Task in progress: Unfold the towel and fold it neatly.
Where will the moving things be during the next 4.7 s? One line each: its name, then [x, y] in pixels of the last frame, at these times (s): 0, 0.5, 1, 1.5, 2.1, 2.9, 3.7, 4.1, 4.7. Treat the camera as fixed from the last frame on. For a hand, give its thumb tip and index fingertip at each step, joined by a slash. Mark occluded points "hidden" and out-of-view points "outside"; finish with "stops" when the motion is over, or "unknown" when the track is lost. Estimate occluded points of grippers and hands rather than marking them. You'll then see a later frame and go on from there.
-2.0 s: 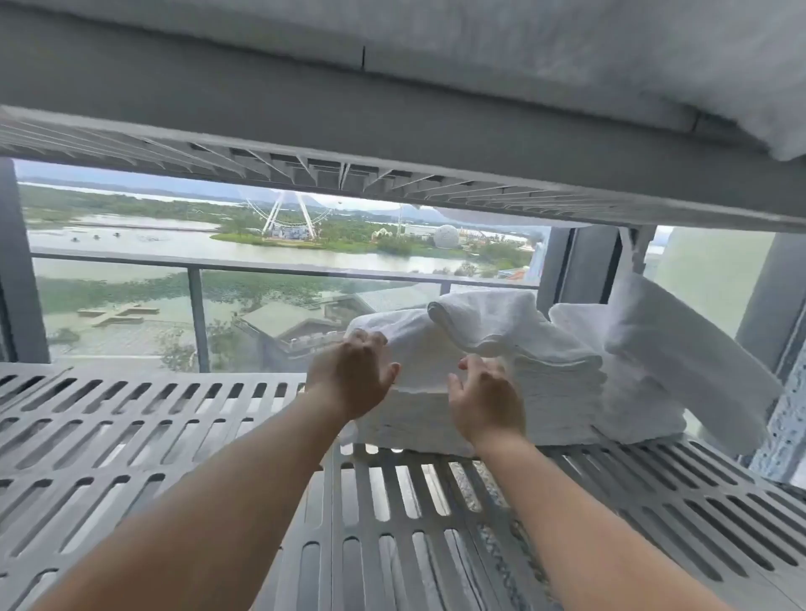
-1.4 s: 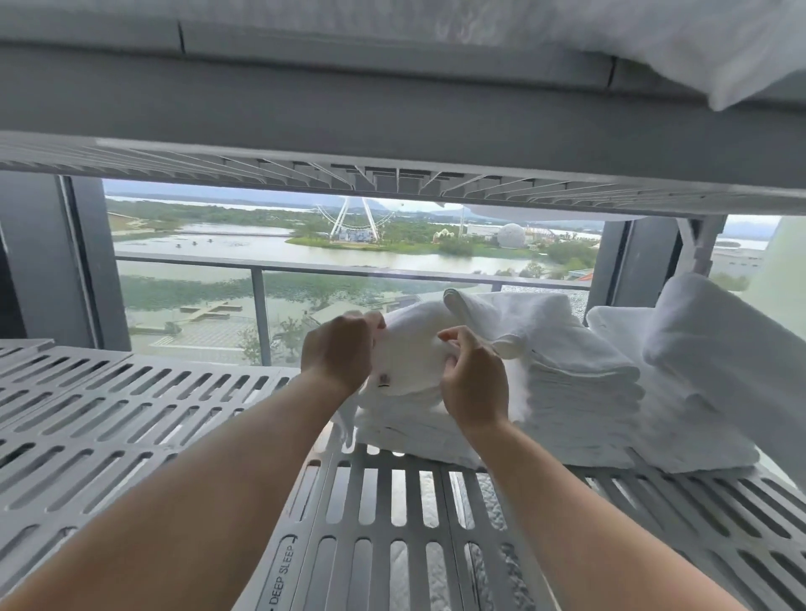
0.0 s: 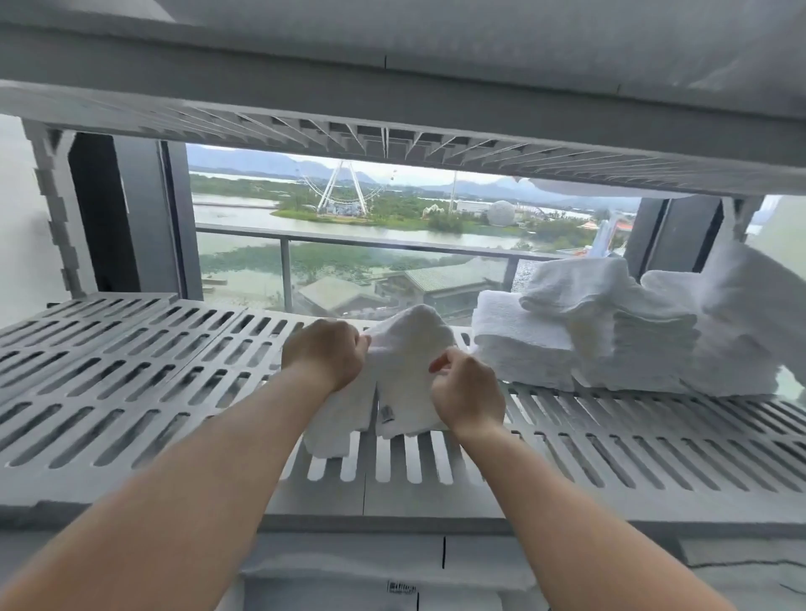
white towel: [586, 290] [586, 290] [586, 290] [601, 286] [594, 280] [597, 335] [640, 442] [608, 434] [608, 434]
white towel: [759, 302] [759, 302] [759, 302] [759, 302] [759, 302] [759, 302] [759, 302] [759, 302] outside
left hand: [364, 331]/[345, 355] [472, 315]/[462, 316] [603, 304]/[581, 287] [610, 296]/[602, 280] [593, 273]/[600, 267] [582, 331]/[603, 315] [651, 397]/[635, 383] [742, 366]/[723, 350] [772, 332]/[749, 303]
right hand: [452, 376]/[431, 367] [535, 347]/[530, 353] [673, 305]/[666, 305] [671, 308]/[663, 298] [665, 292]/[645, 278] [675, 354]/[653, 343] [731, 428]/[715, 437] outside outside

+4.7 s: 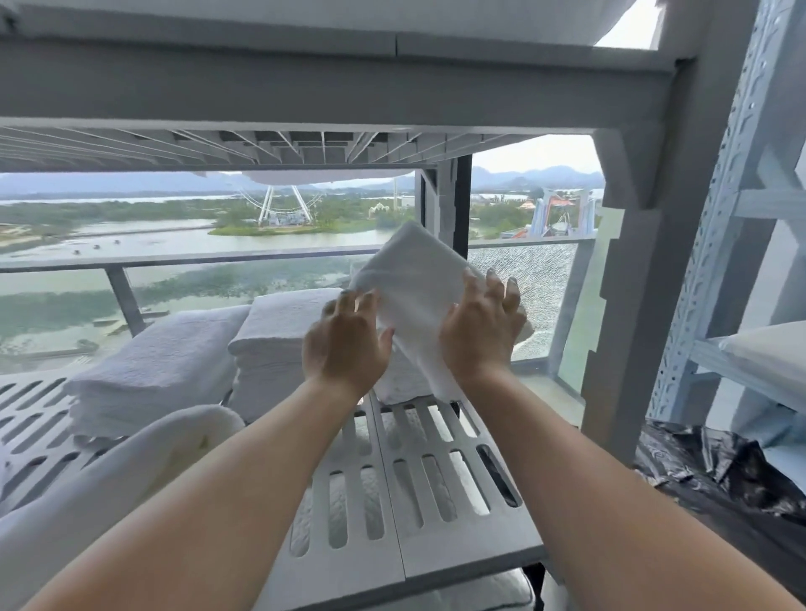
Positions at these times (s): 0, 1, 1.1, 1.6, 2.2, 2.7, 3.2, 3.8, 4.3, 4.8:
white towel: outside outside outside outside outside outside [15, 423] [43, 425] outside outside
white towel: [422, 296] [413, 327] [413, 329] [369, 409] [312, 549] [346, 537] hidden hidden hidden hidden
left hand: [388, 327]/[370, 294] [365, 304]/[365, 280] [365, 306]/[367, 281] [303, 333]/[318, 300] [263, 498]/[274, 434] outside outside outside outside outside
right hand: [463, 310]/[471, 270] [456, 314]/[451, 298] [455, 320]/[449, 301] [449, 367]/[437, 336] [370, 495]/[379, 442] [50, 466]/[52, 443] outside outside outside outside

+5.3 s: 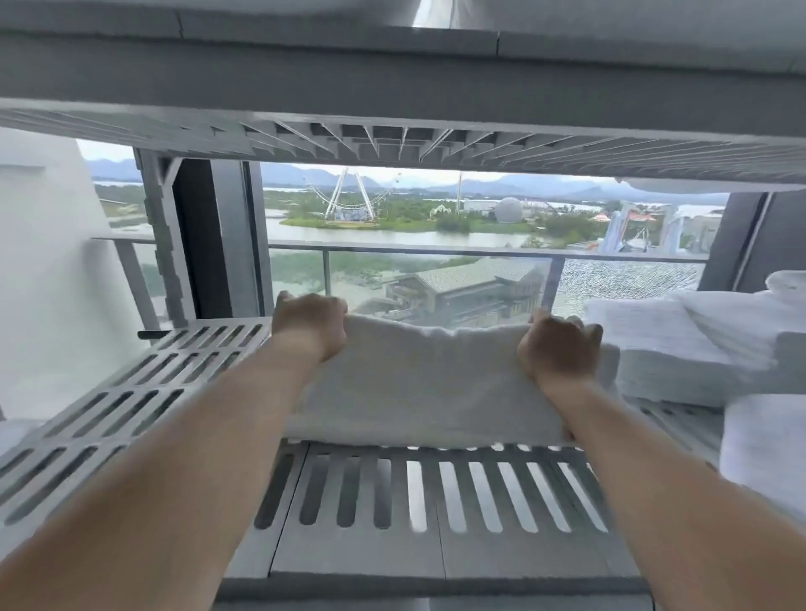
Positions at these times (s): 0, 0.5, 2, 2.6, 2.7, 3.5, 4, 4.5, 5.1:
white towel: [435, 382] [445, 379] [455, 361] [440, 373] [436, 373] [444, 380] [475, 444] [511, 474] [535, 560]
left hand: [326, 321]/[332, 329] [382, 344]/[380, 341] [385, 305]/[393, 277] [349, 330]/[351, 312] [366, 340]/[364, 334] [367, 366]/[375, 367] [356, 461]/[358, 462] [324, 500]/[345, 503] [298, 564]/[334, 545]
right hand: [546, 332]/[538, 324] [503, 349]/[508, 344] [486, 321]/[478, 286] [475, 343]/[476, 349] [470, 342]/[473, 351] [540, 379]/[535, 375] [592, 485]/[592, 482] [638, 518]/[615, 519] [708, 580]/[654, 549]

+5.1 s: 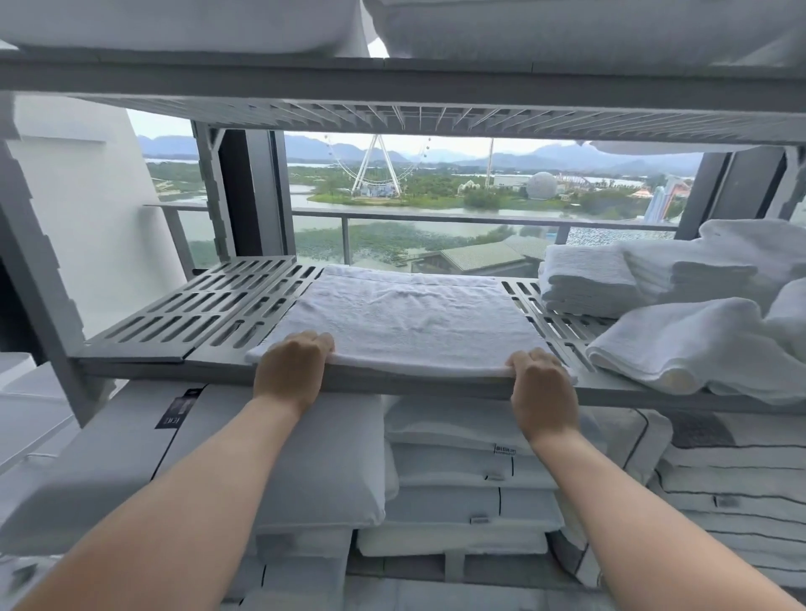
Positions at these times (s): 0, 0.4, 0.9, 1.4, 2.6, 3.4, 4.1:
white towel: [409, 324] [413, 308] [412, 308] [408, 307] [409, 319] [383, 320] [396, 339]
left hand: [301, 355]/[322, 352] [322, 301]/[338, 298] [343, 287]/[359, 286] [343, 293]/[363, 291] [360, 306]/[356, 317] [442, 309]/[439, 303] [375, 277]/[372, 273]
right hand: [542, 382]/[517, 371] [517, 312]/[507, 308] [491, 300]/[483, 302] [483, 302]/[485, 297] [503, 311]/[492, 310] [501, 313]/[500, 311] [446, 277]/[440, 278]

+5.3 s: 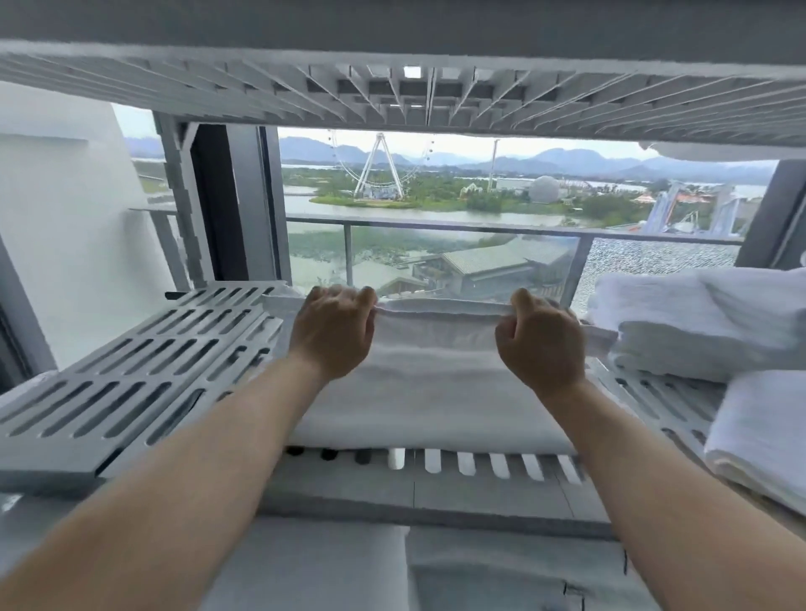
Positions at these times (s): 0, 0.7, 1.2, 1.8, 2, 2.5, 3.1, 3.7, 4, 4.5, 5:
white towel: [435, 372] [425, 405] [424, 404] [402, 403] [406, 404] [419, 404] [429, 408] [420, 406] [420, 405] [433, 403] [328, 393]
left hand: [369, 303]/[363, 307] [359, 418]/[335, 433] [358, 400]/[354, 388] [518, 407]/[491, 373] [522, 408]/[491, 373] [531, 417]/[492, 374] [625, 414]/[618, 400] [549, 400]/[529, 364] [552, 405]/[518, 373] [436, 393]/[408, 363] [286, 357]/[270, 340]
right hand: [518, 323]/[520, 315] [573, 425]/[544, 410] [600, 427]/[565, 400] [599, 410]/[629, 421] [599, 396]/[616, 401] [612, 384]/[629, 388] [610, 417]/[610, 409] [606, 409]/[608, 404] [591, 377]/[600, 383] [568, 367]/[564, 373] [337, 312]/[348, 308]

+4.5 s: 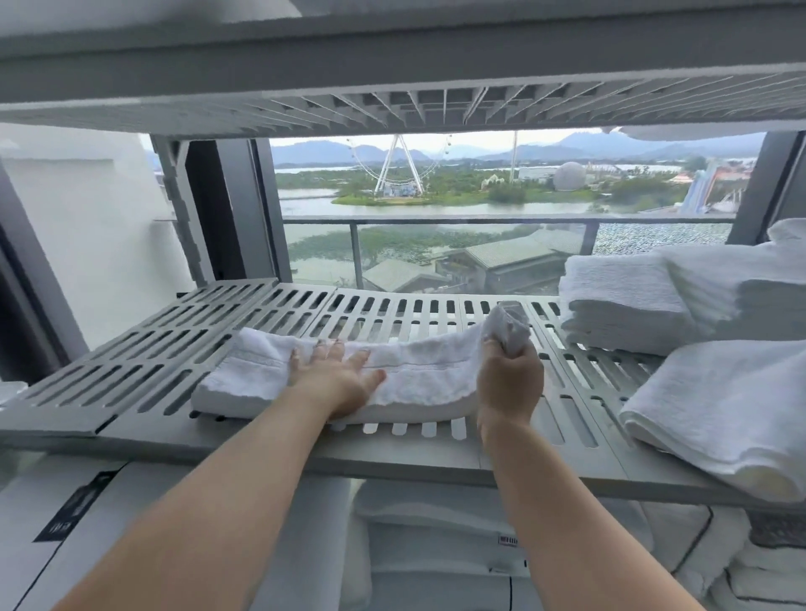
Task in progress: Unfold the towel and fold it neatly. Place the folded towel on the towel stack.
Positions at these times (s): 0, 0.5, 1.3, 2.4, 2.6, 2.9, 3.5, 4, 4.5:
white towel: [378, 375] [286, 368] [291, 362] [281, 368] [285, 374] [303, 374] [308, 371] [314, 371] [401, 323]
left hand: [382, 367]/[365, 344] [254, 339]/[246, 327] [227, 284]/[253, 292] [266, 360]/[249, 369] [267, 369]/[262, 348] [283, 380]/[281, 344] [304, 388]/[291, 342] [305, 394]/[304, 337] [392, 354]/[381, 280]
right hand: [493, 340]/[490, 345] [285, 297]/[297, 294] [182, 404]/[222, 352] [327, 423]/[299, 406] [336, 411]/[310, 408] [342, 373]/[342, 369] [347, 387]/[369, 359] [351, 390]/[365, 357] [443, 347]/[456, 311]

